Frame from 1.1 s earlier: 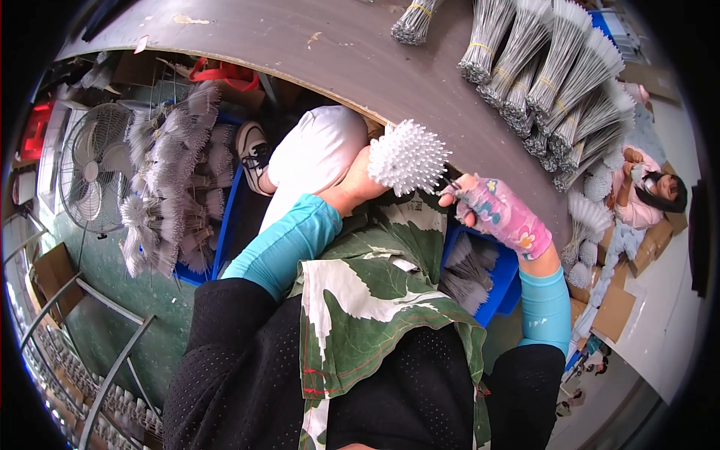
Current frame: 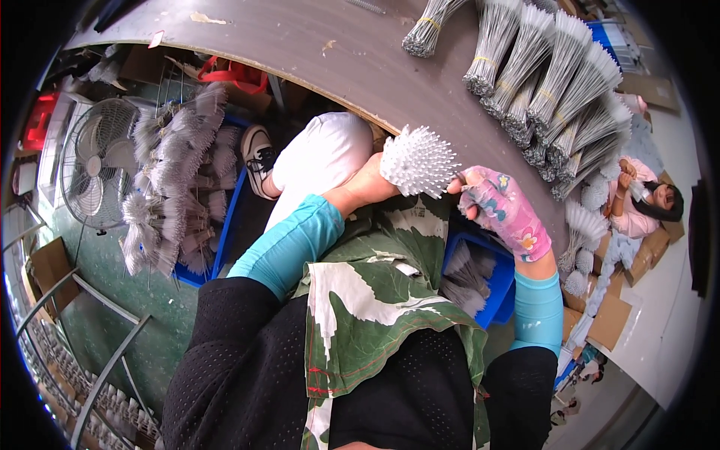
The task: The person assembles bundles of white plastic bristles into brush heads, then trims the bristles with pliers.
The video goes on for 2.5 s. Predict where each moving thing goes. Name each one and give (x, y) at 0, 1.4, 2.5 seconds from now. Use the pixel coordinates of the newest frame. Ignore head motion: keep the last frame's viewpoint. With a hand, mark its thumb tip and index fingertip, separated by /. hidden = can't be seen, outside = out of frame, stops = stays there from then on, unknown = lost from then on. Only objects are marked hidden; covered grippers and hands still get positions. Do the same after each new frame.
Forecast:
small metal trimming pliers: (464, 187) hidden (476, 194)
right hand: (469, 177)/(456, 197) (420, 216)/(456, 153) (452, 201)/(472, 166)

